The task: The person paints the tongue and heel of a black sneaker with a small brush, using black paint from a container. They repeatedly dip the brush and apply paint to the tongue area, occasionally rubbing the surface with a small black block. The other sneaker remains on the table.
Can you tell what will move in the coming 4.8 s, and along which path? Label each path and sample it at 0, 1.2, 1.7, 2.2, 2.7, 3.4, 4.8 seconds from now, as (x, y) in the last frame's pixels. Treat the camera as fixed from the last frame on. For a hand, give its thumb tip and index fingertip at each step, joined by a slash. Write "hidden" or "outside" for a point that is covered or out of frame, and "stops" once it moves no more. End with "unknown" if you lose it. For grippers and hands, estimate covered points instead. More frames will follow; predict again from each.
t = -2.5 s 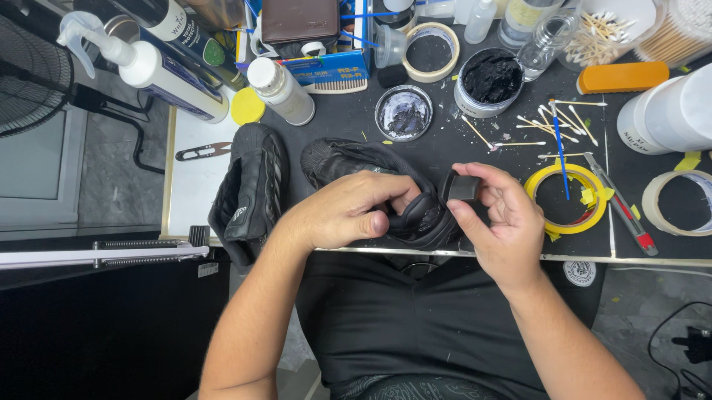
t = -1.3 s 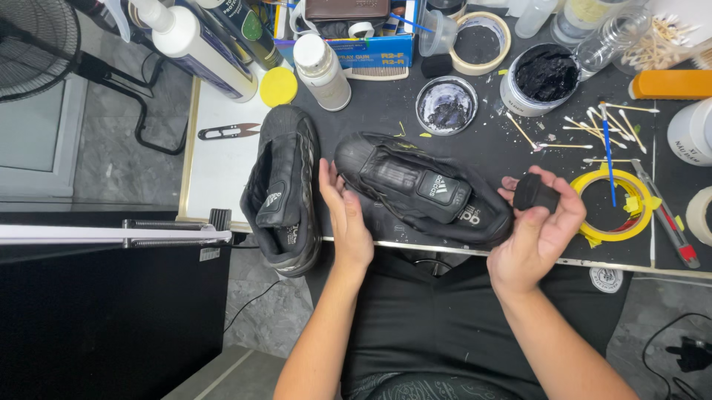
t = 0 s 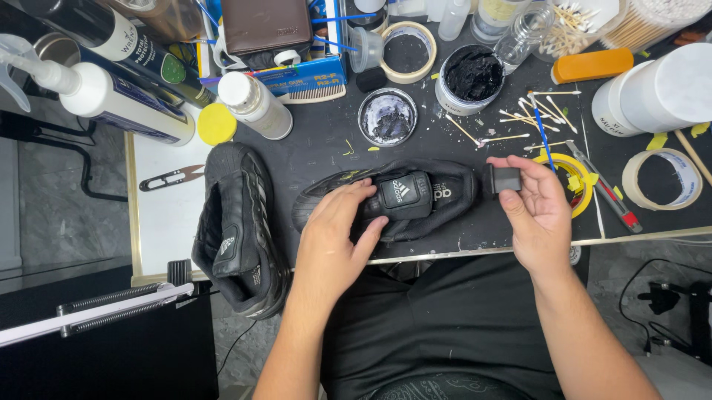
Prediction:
black sneaker with yellow-taped stripes: (387, 200) (415, 209) (410, 210) (392, 216) (388, 226) (385, 222) (398, 209)
small black sponge applicator block: (502, 180) (491, 189) (480, 186) (466, 183) (491, 194) (464, 159) (522, 182)
left hand: (382, 222)/(368, 190) (419, 228)/(388, 197) (422, 224)/(376, 186) (491, 233)/(444, 175) (392, 211)/(404, 169) (397, 203)/(413, 170) (423, 187)/(451, 177)
right hand: (501, 192)/(510, 160) (494, 200)/(504, 173) (476, 198)/(495, 170) (462, 198)/(477, 169) (484, 210)/(502, 180) (449, 173)/(470, 145) (525, 187)/(534, 166)

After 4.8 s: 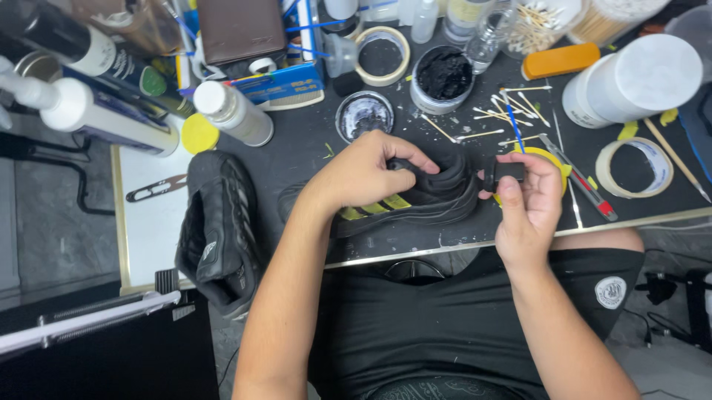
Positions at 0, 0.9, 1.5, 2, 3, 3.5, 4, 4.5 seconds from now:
black sneaker with yellow-taped stripes: (384, 202) (392, 205) (356, 208) (359, 201) (354, 202) (354, 201) (355, 197) (359, 202)
small black sponge applicator block: (504, 174) (517, 160) (457, 68) (475, 182) (454, 221) (451, 208) (448, 205) (453, 199)
left hand: (405, 180)/(433, 169) (473, 217)/(453, 217) (422, 206)/(409, 209) (423, 201)/(416, 203) (420, 203)/(414, 203) (422, 202)/(416, 202) stops
right hand: (507, 179)/(517, 158) (512, 170)/(523, 141) (468, 72)/(457, 56) (482, 187)/(479, 165) (442, 222)/(455, 206) (447, 206)/(455, 196) (454, 207)/(452, 201) (455, 201)/(457, 190)

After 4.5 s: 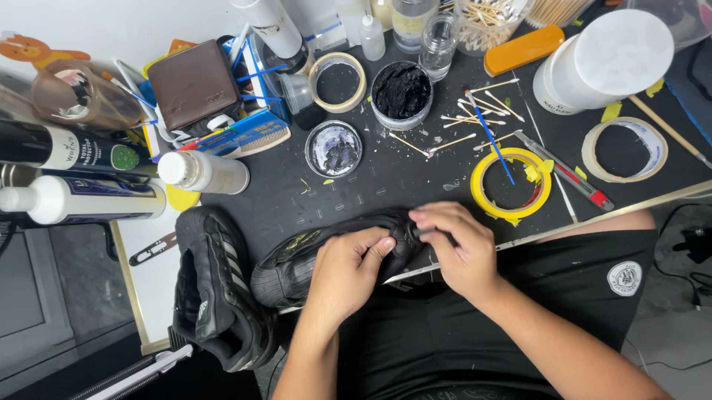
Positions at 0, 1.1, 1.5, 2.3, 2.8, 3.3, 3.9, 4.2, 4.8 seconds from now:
black sneaker with yellow-taped stripes: (328, 250) (332, 247) (330, 255) (334, 255) (302, 277) (294, 271) (318, 242) (313, 226) (307, 224)
small black sponge applicator block: (422, 228) (418, 215) (426, 240) (453, 270) (444, 232) (439, 234) (446, 211) (415, 92) (415, 90)
left hand: (392, 238)/(392, 235) (394, 238)/(393, 233) (398, 260)/(394, 262) (417, 285)/(395, 254) (281, 318)/(276, 277) (275, 328)/(286, 280) (360, 292)/(360, 253) (380, 266)/(369, 232) (383, 226)/(377, 205)
right hand: (425, 228)/(422, 219) (416, 219)/(417, 204) (418, 243)/(417, 231) (453, 268)/(447, 256) (443, 238)/(443, 220) (439, 240)/(440, 229) (448, 222)/(448, 209) (419, 108)/(421, 80) (411, 109)/(413, 84)

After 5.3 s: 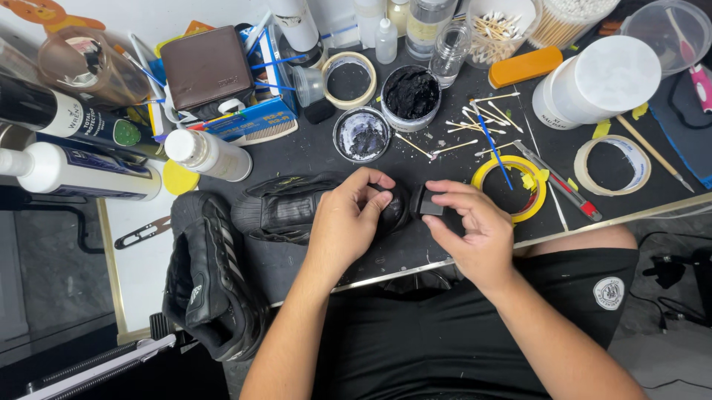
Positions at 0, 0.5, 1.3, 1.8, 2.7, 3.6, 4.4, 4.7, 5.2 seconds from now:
black sneaker with yellow-taped stripes: (314, 208) (314, 207) (318, 207) (315, 203) (318, 202) (318, 205) (315, 217) (315, 230) (314, 243)
small black sponge applicator block: (428, 202) (411, 228) (414, 202) (406, 209) (404, 182) (405, 184) (393, 186) (408, 231) (381, 225)
left hand: (388, 194)/(387, 182) (386, 195)/(384, 184) (386, 194)/(388, 179) (381, 192)/(389, 182) (378, 194)/(358, 203) (378, 196)/(359, 203) (377, 218)/(369, 220) (375, 244)/(362, 250) (385, 269)/(363, 290)
right hand: (426, 220)/(435, 198) (406, 234)/(414, 218) (410, 220)/(418, 205) (404, 224)/(403, 211) (410, 199)/(403, 189) (407, 200)/(402, 187) (394, 192)/(389, 187) (414, 247)/(408, 240) (381, 232)/(378, 211)

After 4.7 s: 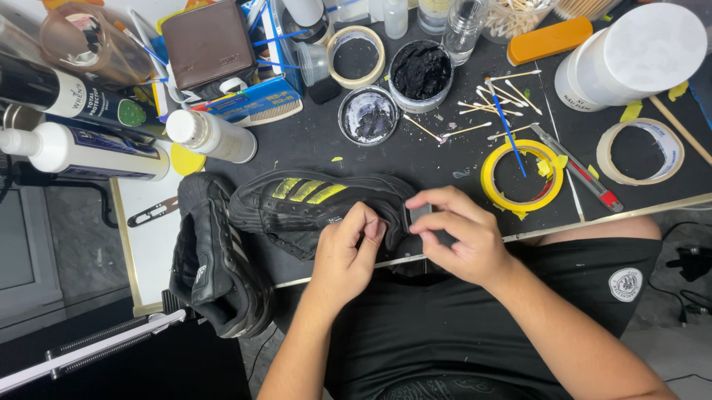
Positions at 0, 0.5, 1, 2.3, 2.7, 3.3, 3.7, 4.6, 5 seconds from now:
black sneaker with yellow-taped stripes: (320, 211) (319, 224) (317, 220) (333, 175) (332, 181) (323, 225) (326, 239) (294, 246) (289, 250)
small black sponge applicator block: (417, 216) (388, 208) (364, 227) (450, 208) (458, 199) (395, 279) (396, 286) (388, 287) (383, 293)
left hand: (382, 227)/(368, 233) (392, 253)/(368, 273) (390, 264)/(369, 279) (317, 208)/(319, 181) (354, 227)/(340, 190) (300, 267)/(259, 248) (300, 286)/(292, 257) (308, 312)/(291, 286) (301, 318)/(285, 295)
right hand: (422, 232)/(416, 225) (388, 216)/(385, 194) (368, 230)/(361, 215) (448, 217)/(458, 200) (463, 176)/(451, 163) (383, 281)/(392, 200) (377, 298)/(385, 227) (363, 295)/(358, 244) (361, 301)/(354, 256)

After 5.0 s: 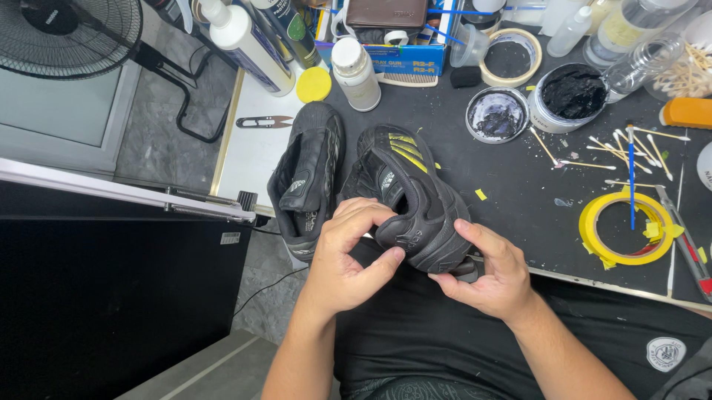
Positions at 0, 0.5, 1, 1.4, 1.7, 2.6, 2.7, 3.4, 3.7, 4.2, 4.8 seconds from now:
black sneaker with yellow-taped stripes: (403, 194) (402, 194) (415, 181) (434, 182) (426, 181) (420, 180) (421, 183) (421, 182) (422, 182) (420, 181) (429, 173)
small black sponge applicator block: (467, 270) (470, 263) (486, 247) (623, 113) (578, 91) (545, 202) (524, 224) (505, 233) (504, 235) (502, 227) (502, 224)
left hand: (400, 255)/(396, 228) (412, 257)/(400, 229) (415, 208)/(418, 209) (477, 238)/(468, 232) (498, 228)/(461, 234) (482, 217)/(465, 226) (479, 215)/(463, 227) (478, 215)/(464, 227) (479, 214)/(464, 226) (478, 209)/(462, 225) (500, 191)/(473, 210)
right hand: (433, 272)/(462, 224) (435, 269)/(456, 218) (454, 258)/(477, 203) (608, 124)/(623, 104) (573, 100)/(581, 81) (549, 210)/(546, 193) (524, 231)/(523, 215) (496, 238)/(506, 224) (494, 240)/(504, 226) (503, 229)/(504, 217) (509, 227)/(504, 218)

